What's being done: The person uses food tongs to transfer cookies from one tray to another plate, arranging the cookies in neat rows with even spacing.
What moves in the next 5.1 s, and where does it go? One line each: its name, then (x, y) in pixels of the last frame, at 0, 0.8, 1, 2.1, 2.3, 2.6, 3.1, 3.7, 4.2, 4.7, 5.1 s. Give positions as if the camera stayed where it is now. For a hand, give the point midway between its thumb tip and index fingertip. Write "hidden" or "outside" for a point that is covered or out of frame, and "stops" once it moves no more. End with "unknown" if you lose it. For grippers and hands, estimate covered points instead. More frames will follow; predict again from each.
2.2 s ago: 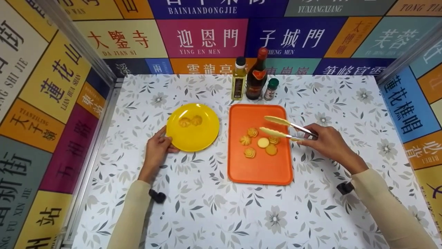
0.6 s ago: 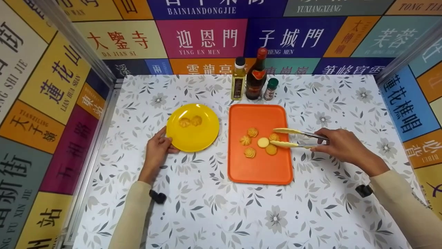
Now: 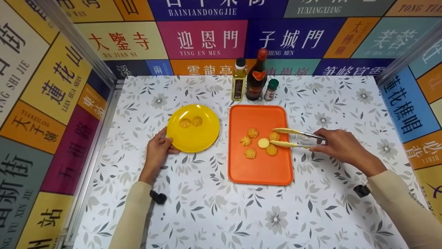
metal tongs with yellow tips: (300, 139) (299, 138) (298, 137) (285, 131) (283, 130) (279, 128) (272, 126) (262, 126) (255, 124) (249, 125) (243, 125)
golden swirl cookie: (274, 137) (274, 135) (274, 134) (261, 126) (259, 125) (256, 123) (248, 122) (238, 122) (230, 123) (224, 123) (219, 124)
right hand: (316, 140) (314, 138) (315, 138) (302, 133) (300, 132) (296, 130) (290, 129) (279, 127) (271, 126) (264, 125) (259, 125)

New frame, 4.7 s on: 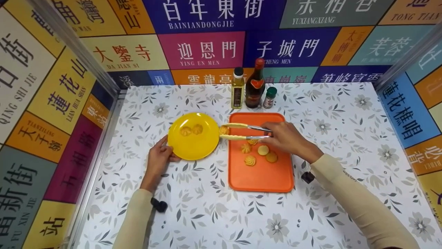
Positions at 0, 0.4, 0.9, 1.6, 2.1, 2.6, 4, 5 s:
metal tongs with yellow tips: (248, 132) (242, 133) (234, 132) (225, 133) (218, 135) (211, 136) (202, 138) (202, 137)
golden swirl cookie: (224, 131) (218, 132) (212, 133) (202, 134) (196, 136) (190, 139) (182, 141) (182, 141)
right hand: (263, 132) (257, 132) (249, 131) (240, 132) (233, 134) (226, 134) (214, 136) (216, 135)

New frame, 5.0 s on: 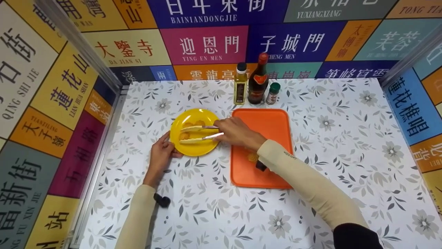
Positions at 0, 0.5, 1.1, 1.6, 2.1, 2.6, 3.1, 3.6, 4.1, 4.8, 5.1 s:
metal tongs with yellow tips: (204, 133) (208, 130) (214, 129) (221, 128) (232, 126) (242, 125) (250, 126) (256, 129) (262, 132) (268, 134) (270, 135)
right hand: (218, 132) (223, 129) (230, 127) (237, 127) (247, 128) (258, 127) (268, 129) (272, 132) (278, 135) (283, 137) (285, 138)

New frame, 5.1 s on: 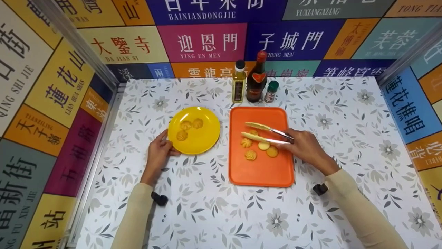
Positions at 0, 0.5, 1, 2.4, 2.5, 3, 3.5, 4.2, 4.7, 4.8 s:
metal tongs with yellow tips: (268, 133) (274, 134) (279, 135) (280, 133) (280, 133) (275, 133) (271, 131) (257, 130) (245, 128) (242, 128)
golden swirl cookie: (254, 133) (258, 132) (261, 131) (262, 129) (262, 129) (259, 129) (254, 128) (240, 128) (228, 127) (225, 128)
right hand: (283, 137) (290, 136) (295, 137) (295, 135) (295, 135) (292, 133) (288, 132) (274, 130) (261, 128) (259, 128)

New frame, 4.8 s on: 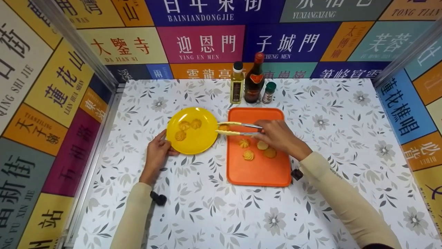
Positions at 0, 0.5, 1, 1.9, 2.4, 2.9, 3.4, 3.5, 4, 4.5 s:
metal tongs with yellow tips: (240, 129) (228, 129) (217, 128) (207, 131) (205, 131) (204, 130) (205, 128) (207, 127) (221, 123) (238, 124)
golden swirl cookie: (223, 128) (211, 129) (201, 129) (193, 132) stops
right hand: (256, 128) (243, 127) (233, 126) (222, 131) (220, 129) (219, 129) (221, 127) (222, 126) (236, 121) (253, 124)

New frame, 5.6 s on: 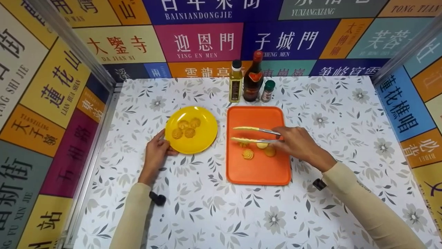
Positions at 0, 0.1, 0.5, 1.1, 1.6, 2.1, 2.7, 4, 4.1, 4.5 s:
metal tongs with yellow tips: (258, 136) (260, 137) (270, 139) (283, 141) (290, 144) (294, 148) (295, 152) (296, 156) (295, 155) (300, 151)
right hand: (274, 135) (276, 136) (287, 139) (298, 145) (304, 149) (308, 153) (310, 158) (311, 159) (311, 159) (314, 156)

